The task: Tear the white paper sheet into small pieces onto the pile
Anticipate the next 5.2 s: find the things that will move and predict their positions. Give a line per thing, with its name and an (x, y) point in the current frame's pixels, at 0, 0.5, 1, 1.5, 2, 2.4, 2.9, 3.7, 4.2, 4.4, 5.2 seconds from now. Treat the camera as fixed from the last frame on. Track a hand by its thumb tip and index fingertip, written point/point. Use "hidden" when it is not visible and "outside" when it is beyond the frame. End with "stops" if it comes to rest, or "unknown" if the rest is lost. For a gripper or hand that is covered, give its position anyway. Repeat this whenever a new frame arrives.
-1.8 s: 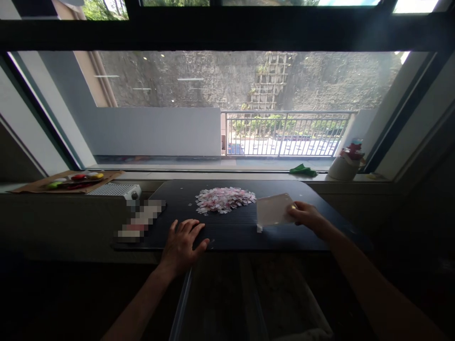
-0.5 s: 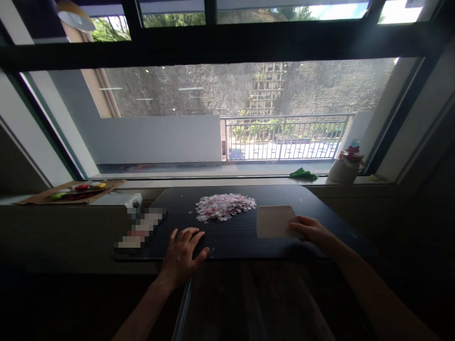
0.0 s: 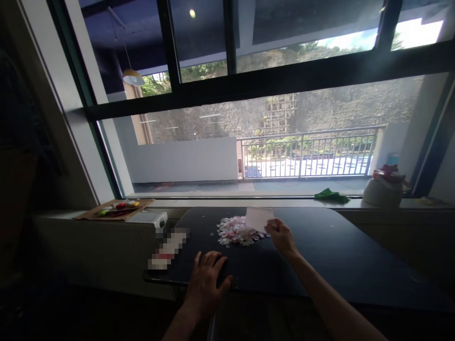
white rectangular sheet: (259, 220) (267, 235) (273, 240) (273, 240) (272, 246) (269, 254) (270, 255) (269, 261) (268, 252) (269, 250) (265, 255)
right hand: (268, 225)/(267, 225) (278, 240)/(278, 241) (286, 246)/(284, 247) (286, 247)/(283, 246) (285, 249)/(282, 248) (283, 251)/(279, 251) (284, 252)/(280, 251) (285, 253)/(282, 256) (284, 250)/(280, 249) (283, 250)/(280, 250) (279, 253)/(277, 255)

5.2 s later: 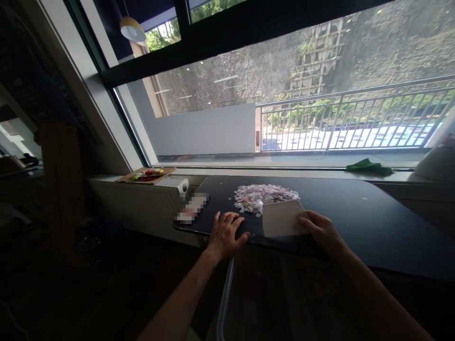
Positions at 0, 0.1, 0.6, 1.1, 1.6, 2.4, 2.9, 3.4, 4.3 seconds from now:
white rectangular sheet: (283, 219) (282, 219) (282, 222) (284, 218) (282, 220) (290, 204) (286, 199) (289, 197) (311, 210)
right hand: (298, 218)/(295, 220) (298, 218)/(295, 219) (296, 219)/(292, 220) (296, 219)/(293, 217) (296, 219)/(292, 219) (305, 209)/(303, 209) (301, 202)/(298, 203) (303, 201)/(300, 200) (333, 214)/(329, 217)

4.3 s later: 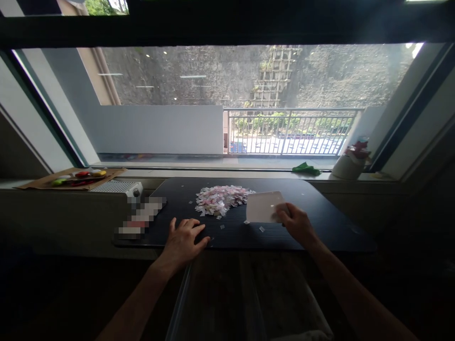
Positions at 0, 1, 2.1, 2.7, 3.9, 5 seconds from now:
white rectangular sheet: (264, 207) (275, 212) (286, 209) (290, 216) (296, 228) (248, 227)
left hand: (208, 236)/(207, 229) (248, 243)/(249, 234) (256, 247)/(255, 240) (204, 213)/(205, 205) (199, 215)/(199, 208) (199, 217)/(201, 208)
right hand: (280, 209)/(278, 212) (289, 214)/(286, 216) (302, 211)/(299, 214) (304, 218)/(302, 219) (310, 229)/(306, 228) (259, 226)/(258, 226)

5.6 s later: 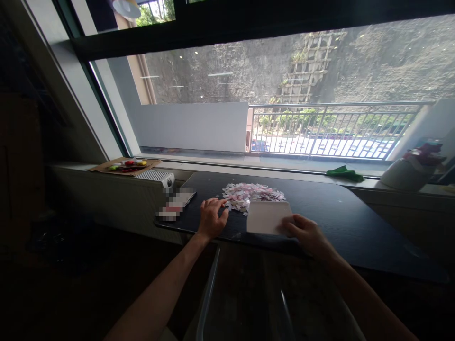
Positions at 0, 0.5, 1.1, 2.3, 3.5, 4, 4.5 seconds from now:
white rectangular sheet: (269, 217) (270, 211) (267, 211) (264, 217) (313, 237) (265, 215) (260, 220)
right hand: (281, 219)/(281, 219) (279, 218)/(281, 217) (276, 218)/(279, 219) (273, 222)/(274, 221) (333, 245)/(328, 241) (275, 223)/(276, 221) (270, 227)/(268, 223)

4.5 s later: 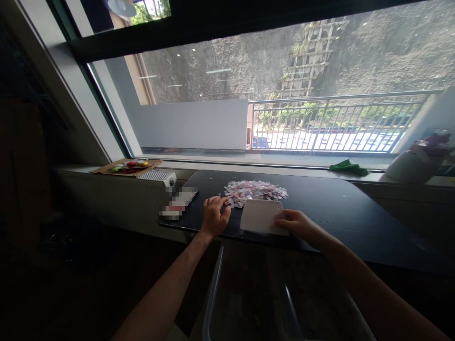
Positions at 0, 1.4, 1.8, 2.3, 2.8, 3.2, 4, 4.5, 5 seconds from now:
white rectangular sheet: (263, 217) (277, 214) (277, 204) (301, 204) (313, 210) (318, 209) (319, 209) (336, 223) (330, 223)
right hand: (274, 224)/(272, 219) (289, 218)/(287, 215) (288, 209)/(290, 211) (314, 211)/(315, 214) (326, 216)/(326, 218) (334, 217)/(335, 220) (336, 216)/(336, 217) (354, 230)/(354, 230) (347, 232)/(348, 232)

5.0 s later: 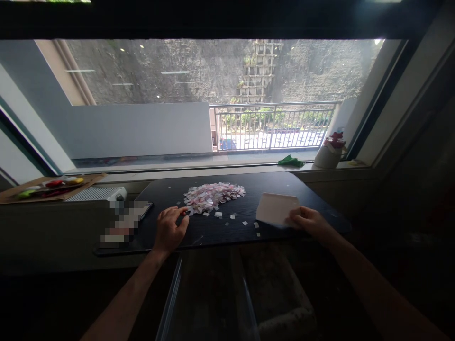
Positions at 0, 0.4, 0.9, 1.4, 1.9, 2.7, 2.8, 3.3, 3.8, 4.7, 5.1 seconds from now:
white rectangular sheet: (277, 210) (276, 217) (279, 220) (269, 215) (277, 216) (281, 221) (279, 215) (257, 209) (272, 210) (279, 221) (257, 203)
right hand: (288, 215)/(289, 215) (288, 222)/(289, 223) (292, 224)/(293, 224) (278, 217)/(278, 214) (289, 221)/(290, 219) (294, 223)/(293, 222) (290, 219)/(288, 217) (267, 214)/(271, 215) (283, 214)/(285, 213) (291, 224)/(291, 223) (266, 208)/(267, 207)

